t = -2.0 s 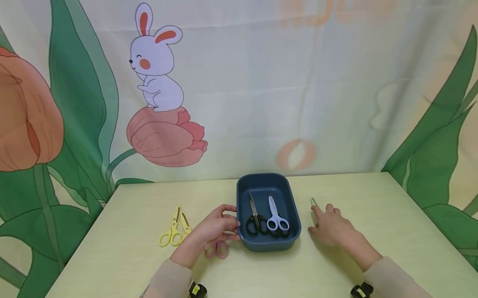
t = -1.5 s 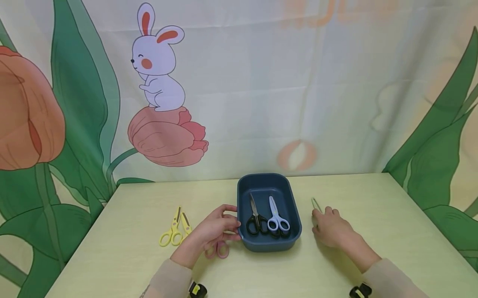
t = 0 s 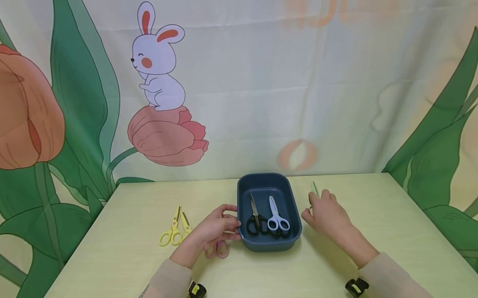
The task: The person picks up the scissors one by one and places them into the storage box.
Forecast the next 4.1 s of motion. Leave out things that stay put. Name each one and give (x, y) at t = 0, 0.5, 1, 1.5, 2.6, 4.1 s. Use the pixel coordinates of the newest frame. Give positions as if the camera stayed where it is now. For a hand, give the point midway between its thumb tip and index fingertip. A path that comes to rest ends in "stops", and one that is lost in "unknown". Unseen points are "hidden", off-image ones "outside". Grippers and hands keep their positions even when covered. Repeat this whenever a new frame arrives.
light green scissors: (316, 194) (308, 187) (292, 185) (274, 188) (272, 204) (269, 212)
right hand: (298, 201) (291, 196) (277, 195) (262, 199) (258, 209) (277, 194)

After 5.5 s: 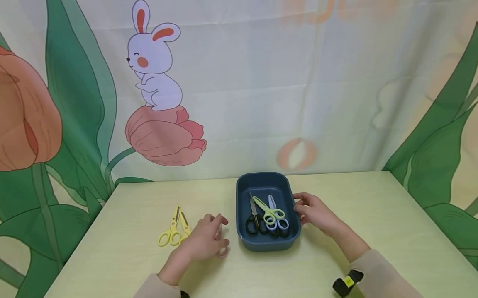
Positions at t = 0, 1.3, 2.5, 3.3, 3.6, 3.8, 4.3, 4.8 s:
pink scissors: (217, 234) (218, 218) (219, 206) (237, 196) (250, 199) (255, 199) (256, 203) (253, 208)
left hand: (225, 223) (220, 229) (224, 214) (239, 206) (249, 210) (254, 212) stops

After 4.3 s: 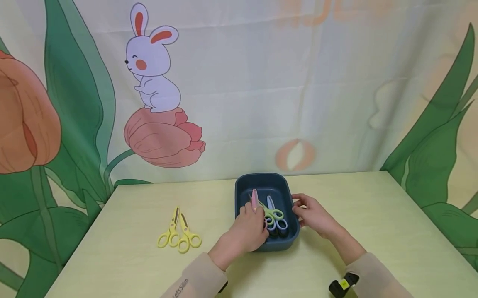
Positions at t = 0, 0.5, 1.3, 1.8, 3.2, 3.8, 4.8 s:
pink scissors: (255, 204) (252, 208) (254, 218) stops
yellow scissors: (187, 233) (187, 233) (187, 233) (187, 233) (183, 222) (193, 215) (194, 215)
left hand: (255, 214) (254, 213) (255, 211) (244, 209) (208, 220) (211, 218) (202, 221)

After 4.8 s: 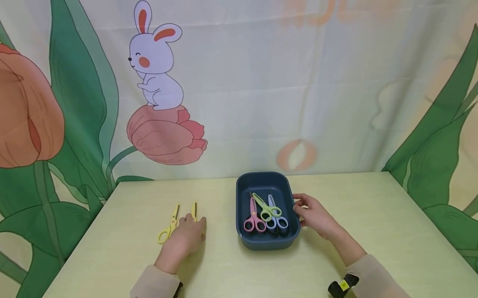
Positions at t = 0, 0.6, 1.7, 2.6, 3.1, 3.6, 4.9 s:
yellow scissors: (195, 214) (196, 212) (199, 201) (219, 197) (234, 196) (252, 195) (254, 203)
left hand: (203, 219) (201, 221) (208, 207) (225, 205) (236, 205) (251, 206) (255, 209)

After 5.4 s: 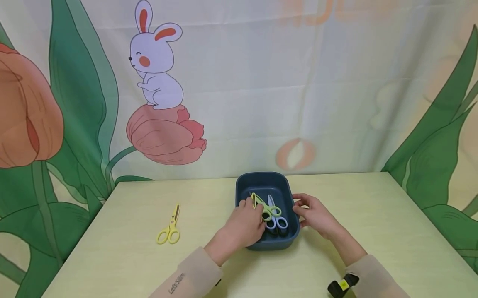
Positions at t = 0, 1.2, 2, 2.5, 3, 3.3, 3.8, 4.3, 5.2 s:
yellow scissors: (172, 227) (172, 227) (175, 219) (177, 214) (178, 210) (177, 210) (178, 212) (180, 211) (201, 202)
left hand: (254, 209) (226, 202) (200, 211) (189, 217) (191, 215) (187, 216) (185, 219) (187, 218) (206, 209)

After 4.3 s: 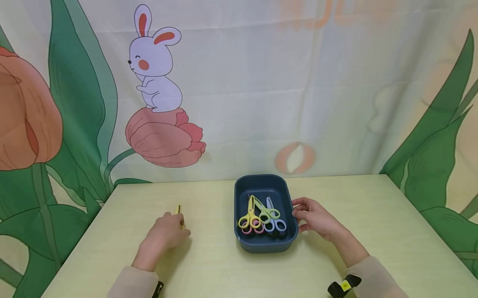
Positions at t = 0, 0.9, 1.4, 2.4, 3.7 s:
yellow scissors: (178, 214) (199, 205) (215, 198) (243, 193) (252, 203)
left hand: (185, 221) (205, 212) (220, 208) (243, 204) (252, 210)

